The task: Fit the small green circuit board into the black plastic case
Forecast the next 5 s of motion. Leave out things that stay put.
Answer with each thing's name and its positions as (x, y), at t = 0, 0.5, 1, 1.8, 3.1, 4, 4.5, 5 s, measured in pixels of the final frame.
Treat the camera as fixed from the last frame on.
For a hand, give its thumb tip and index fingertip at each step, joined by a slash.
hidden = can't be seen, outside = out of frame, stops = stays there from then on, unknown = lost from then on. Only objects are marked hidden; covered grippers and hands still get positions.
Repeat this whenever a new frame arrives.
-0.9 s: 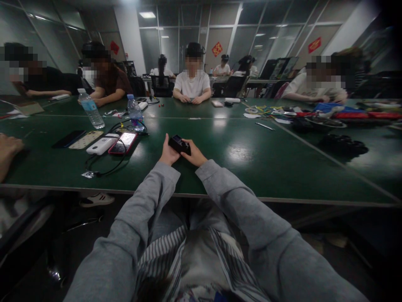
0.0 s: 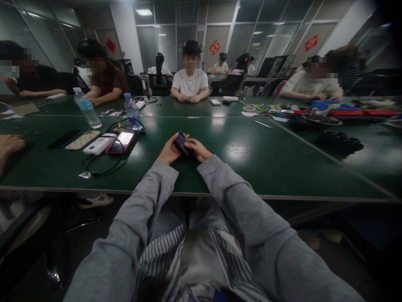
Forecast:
black plastic case: (183, 144) (184, 144) (182, 144) (208, 132) (207, 136) stops
left hand: (178, 134)/(185, 133) (177, 132)/(186, 135) (175, 133)/(183, 137) (166, 132)/(177, 135) (162, 137)/(178, 135) stops
right hand: (184, 143)/(187, 140) (185, 143)/(189, 143) (182, 144)/(186, 141) (206, 136)/(213, 129) (207, 143)/(213, 135) stops

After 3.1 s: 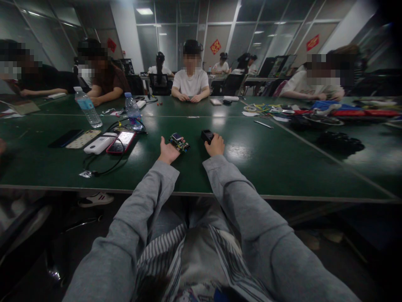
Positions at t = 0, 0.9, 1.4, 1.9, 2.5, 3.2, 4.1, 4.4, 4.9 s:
black plastic case: (207, 136) (207, 136) (207, 136) (208, 136) (219, 129) (177, 143) stops
left hand: (162, 136)/(179, 135) (163, 134)/(180, 132) (163, 135)/(180, 133) (162, 134)/(179, 133) (163, 134)/(177, 133) (164, 133)/(177, 134) (167, 132)/(180, 133) stops
right hand: (207, 142)/(213, 134) (207, 143)/(214, 135) (207, 143)/(214, 135) (207, 141)/(215, 134) (220, 132)/(225, 130) (180, 151)/(180, 138) (185, 139)/(187, 138) stops

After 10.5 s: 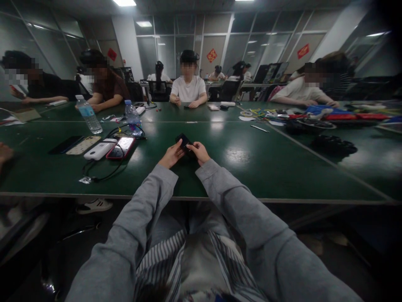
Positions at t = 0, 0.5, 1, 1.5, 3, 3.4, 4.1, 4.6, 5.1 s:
black plastic case: (186, 145) (185, 145) (183, 148) (181, 147) (200, 141) stops
left hand: (182, 140)/(183, 143) (182, 141)/(182, 143) (174, 136)/(186, 141) (171, 136)/(184, 140) (168, 138)/(179, 140) (167, 138)/(178, 141) (165, 139)/(176, 140) (166, 141)/(175, 140) (166, 142)/(175, 140)
right hand: (186, 144)/(194, 146) (187, 144)/(194, 146) (184, 147)/(188, 146) (182, 148)/(184, 146) (201, 146)/(207, 139) (202, 141)/(209, 136) (200, 146)/(206, 140) stops

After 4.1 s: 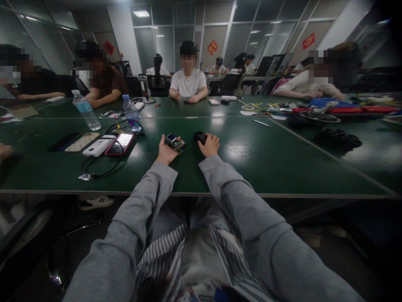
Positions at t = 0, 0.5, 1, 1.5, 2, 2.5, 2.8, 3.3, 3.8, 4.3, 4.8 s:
black plastic case: (200, 138) (200, 137) (201, 137) (200, 137) (200, 137) (200, 135) (181, 137) (177, 142) stops
right hand: (200, 142)/(206, 135) (200, 142)/(206, 135) (201, 142)/(207, 135) (201, 142)/(206, 135) (200, 142)/(207, 135) (199, 139)/(204, 132) (183, 141)/(187, 132) (178, 147)/(179, 137) (178, 146)/(179, 134) (180, 143)/(182, 137) (181, 142)/(185, 140)

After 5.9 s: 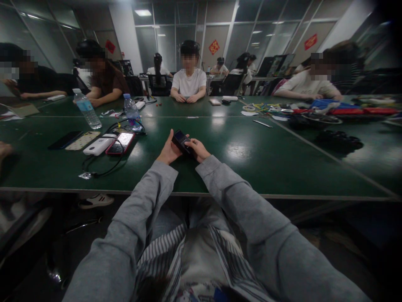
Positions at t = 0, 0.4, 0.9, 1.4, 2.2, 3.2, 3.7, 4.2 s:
right hand: (184, 142)/(191, 143) (184, 142)/(191, 143) (185, 143)/(191, 143) (186, 140)/(188, 141) (184, 142)/(190, 141) (183, 142)/(188, 141) (182, 144)/(187, 142) (179, 150)/(182, 139)

